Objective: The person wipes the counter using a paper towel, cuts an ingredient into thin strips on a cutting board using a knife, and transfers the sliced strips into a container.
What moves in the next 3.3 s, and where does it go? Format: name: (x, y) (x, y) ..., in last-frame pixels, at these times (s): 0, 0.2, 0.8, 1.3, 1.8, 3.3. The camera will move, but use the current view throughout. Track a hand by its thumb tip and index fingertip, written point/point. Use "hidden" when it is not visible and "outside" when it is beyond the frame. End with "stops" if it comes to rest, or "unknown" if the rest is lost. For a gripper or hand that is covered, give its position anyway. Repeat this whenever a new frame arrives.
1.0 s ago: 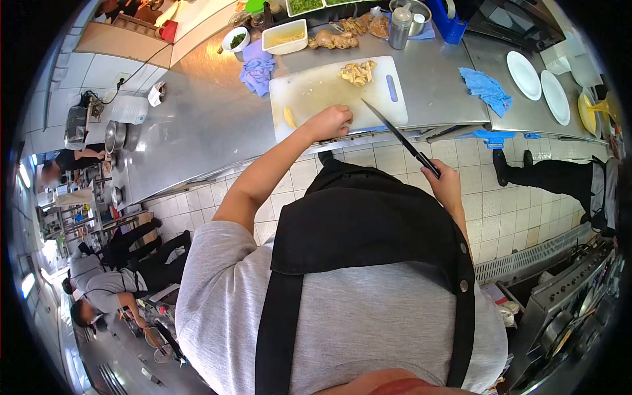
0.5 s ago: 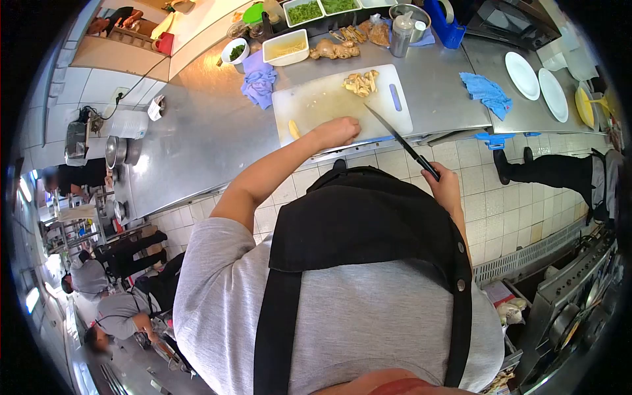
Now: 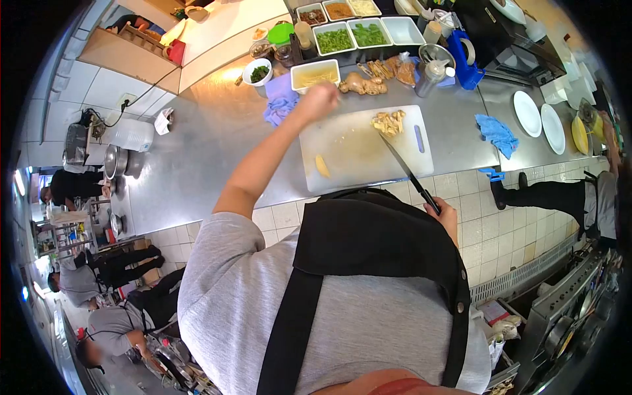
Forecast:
black-handled kitchen knife: (410, 175) (405, 171) (400, 178) (399, 176) stops
white rectangular container of ginger: (315, 75) (315, 75) (315, 75) (318, 75) (318, 76) (306, 90)
bunch of thin ginger strips: (331, 97) (319, 69) hidden hidden hidden hidden
left hand: (334, 99)/(335, 96) (315, 74)/(323, 66) (320, 83)/(322, 80) (312, 77)/(314, 75) (318, 65)/(318, 59) (324, 109)/(324, 101)
right hand: (426, 205)/(431, 201) (419, 202)/(424, 199) (415, 209)/(420, 205) (412, 207)/(418, 203) (411, 204)/(416, 200) (406, 205)/(412, 201)

